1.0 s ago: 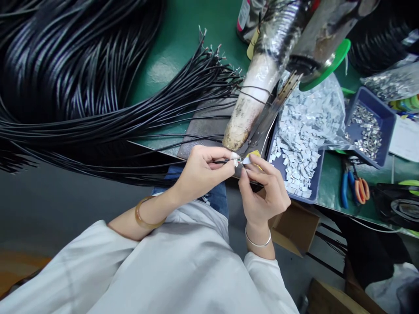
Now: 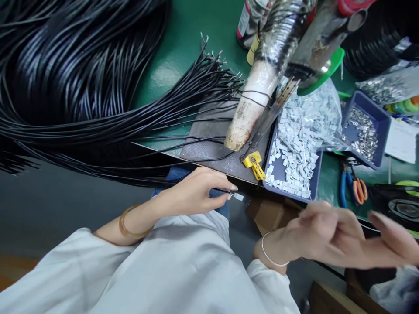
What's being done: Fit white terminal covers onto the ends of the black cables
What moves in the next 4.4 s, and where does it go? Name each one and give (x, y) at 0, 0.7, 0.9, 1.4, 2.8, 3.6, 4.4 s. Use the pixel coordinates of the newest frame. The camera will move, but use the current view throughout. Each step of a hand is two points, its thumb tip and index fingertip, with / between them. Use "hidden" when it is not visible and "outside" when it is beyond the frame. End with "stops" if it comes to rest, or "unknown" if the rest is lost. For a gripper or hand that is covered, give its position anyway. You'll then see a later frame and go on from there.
black cable: (196, 141) (213, 231) (214, 198) (215, 173) (215, 174) (216, 170) (220, 162)
white terminal cover: hidden hidden (291, 167) (254, 173) (252, 166) (244, 177) (246, 161)
left hand: (229, 192)/(240, 193) (227, 237)/(230, 247) (236, 205)/(236, 205) (244, 182)/(235, 177) (241, 179)/(241, 184) (238, 175)/(233, 175) (242, 168)/(242, 167)
right hand: (321, 197)/(336, 184) (282, 162)/(282, 165) (282, 161)/(285, 167) (255, 179)/(255, 181) (269, 177)/(264, 174) (245, 190)/(248, 191) (245, 174)/(246, 177)

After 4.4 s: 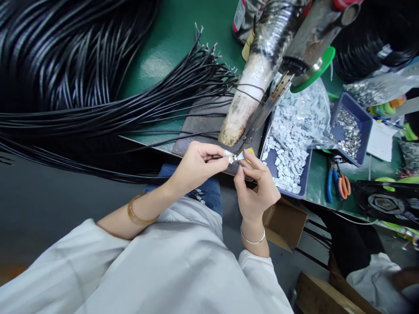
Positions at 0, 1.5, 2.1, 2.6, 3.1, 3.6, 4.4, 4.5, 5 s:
black cable: (213, 157) (213, 167) (216, 159) (215, 158) (215, 160) (215, 159) (214, 160) (215, 160) hidden
white terminal cover: (240, 157) (240, 169) (240, 158) (239, 157) (239, 160) (240, 159) (239, 160) (239, 161) hidden
left hand: (236, 163)/(235, 163) (232, 173)/(234, 175) (234, 162)/(234, 164) (233, 161)/(235, 162) (232, 164)/(235, 165) (232, 163)/(233, 166) (232, 164)/(235, 166) (231, 165)/(234, 166) (214, 161)/(218, 157)
right hand: (238, 170)/(240, 173) (247, 174)/(249, 173) (239, 167)/(240, 170) (237, 166)/(240, 169) (243, 169)/(245, 168) (243, 170)/(246, 170) (238, 166)/(240, 168) (247, 172)/(249, 171) (300, 175)/(305, 174)

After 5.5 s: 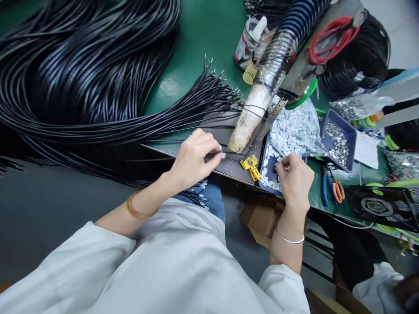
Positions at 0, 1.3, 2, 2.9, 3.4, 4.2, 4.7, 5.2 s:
black cable: (213, 154) (225, 180) (220, 170) (227, 163) (225, 161) (227, 160) (226, 162) (224, 171)
white terminal cover: hidden (245, 172) (253, 172) (246, 165) (247, 162) (248, 161) (246, 164) (244, 174)
left hand: (222, 152)/(219, 156) (243, 182)/(241, 183) (242, 176)/(238, 175) (241, 168)/(242, 169) (241, 165)/(242, 165) (241, 164)/(242, 164) (240, 165)/(243, 167) (236, 176)/(238, 180)
right hand: (283, 164)/(282, 167) (246, 180)/(244, 179) (256, 178)/(257, 178) (245, 176)/(247, 177) (245, 173)/(246, 175) (244, 171)/(246, 170) (243, 171)/(246, 172) (306, 194)/(327, 191)

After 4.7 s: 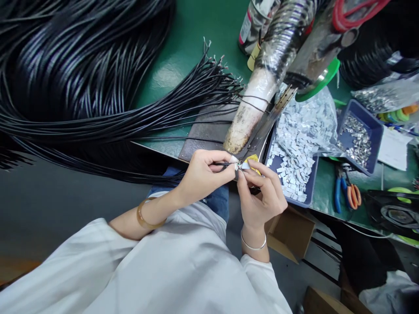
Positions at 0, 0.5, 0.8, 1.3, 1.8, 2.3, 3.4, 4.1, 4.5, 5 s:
black cable: (221, 164) (219, 174) (219, 166) (221, 166) (220, 168) (220, 165) hidden hidden hidden hidden
white terminal cover: (245, 166) (242, 177) (245, 167) (245, 166) (245, 167) (246, 165) hidden hidden hidden hidden
black cable: (202, 140) (202, 140) (202, 140) (202, 140) (202, 140) (202, 140) (214, 144) (206, 226) (215, 172) (217, 173)
left hand: (237, 168)/(241, 169) (233, 179)/(235, 184) (237, 170)/(239, 173) (238, 170)/(242, 170) (237, 171)/(239, 173) (238, 168)/(241, 168) (214, 142)/(216, 144) (224, 232)/(220, 235) (237, 179)/(230, 181) (241, 186)/(233, 186)
right hand: (241, 173)/(243, 175) (314, 207)/(343, 207) (245, 178)/(246, 179) (257, 177)/(261, 179) (327, 226)/(340, 231) (300, 209)/(304, 218) (282, 174)/(282, 178) (283, 178)/(287, 185) (248, 181)/(247, 181) (242, 181)/(239, 178)

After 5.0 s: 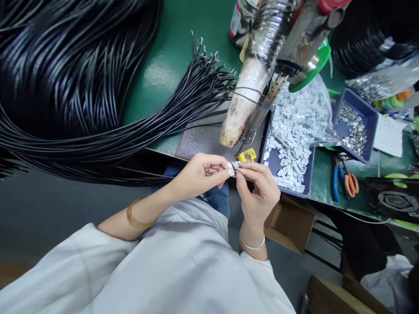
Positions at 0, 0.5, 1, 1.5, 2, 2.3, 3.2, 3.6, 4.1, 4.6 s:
black cable: (213, 167) (211, 167) (215, 166) (214, 159) (215, 158) (215, 159) (216, 162) (214, 163) (216, 158) (217, 158)
white terminal cover: (236, 165) (250, 162) (246, 162) (240, 162) (241, 160) (241, 161) (241, 164) (241, 164) (242, 156) (241, 158)
left hand: (238, 179)/(230, 180) (234, 174)/(234, 175) (232, 172)/(232, 173) (233, 164)/(234, 167) (233, 163)/(235, 165) (233, 163)/(236, 166) (234, 166)/(238, 166) (232, 169)/(237, 171) (236, 161)/(236, 161) (236, 163)/(236, 163)
right hand: (239, 175)/(236, 171) (262, 176)/(258, 170) (251, 175)/(251, 176) (241, 174)/(244, 176) (242, 169)/(243, 168) (241, 168)/(243, 167) (239, 171)/(241, 172) (242, 171)/(244, 168) (241, 166)/(242, 164) (240, 165)/(243, 169)

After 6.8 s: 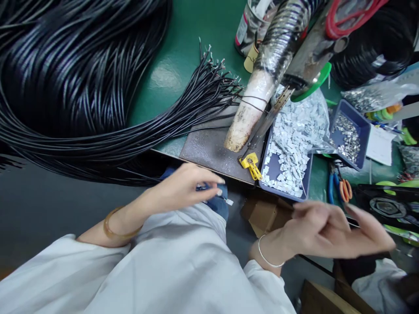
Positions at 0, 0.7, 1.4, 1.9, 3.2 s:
black cable: hidden hidden (231, 210) (217, 175) (218, 167)
white terminal cover: hidden hidden hidden (258, 175) (244, 165)
bundle of black cables: (151, 133) (155, 148) stops
left hand: (218, 188)/(223, 187) (162, 149)/(172, 135) (227, 217)/(235, 208) (238, 177)/(234, 178) (238, 172)/(239, 172)

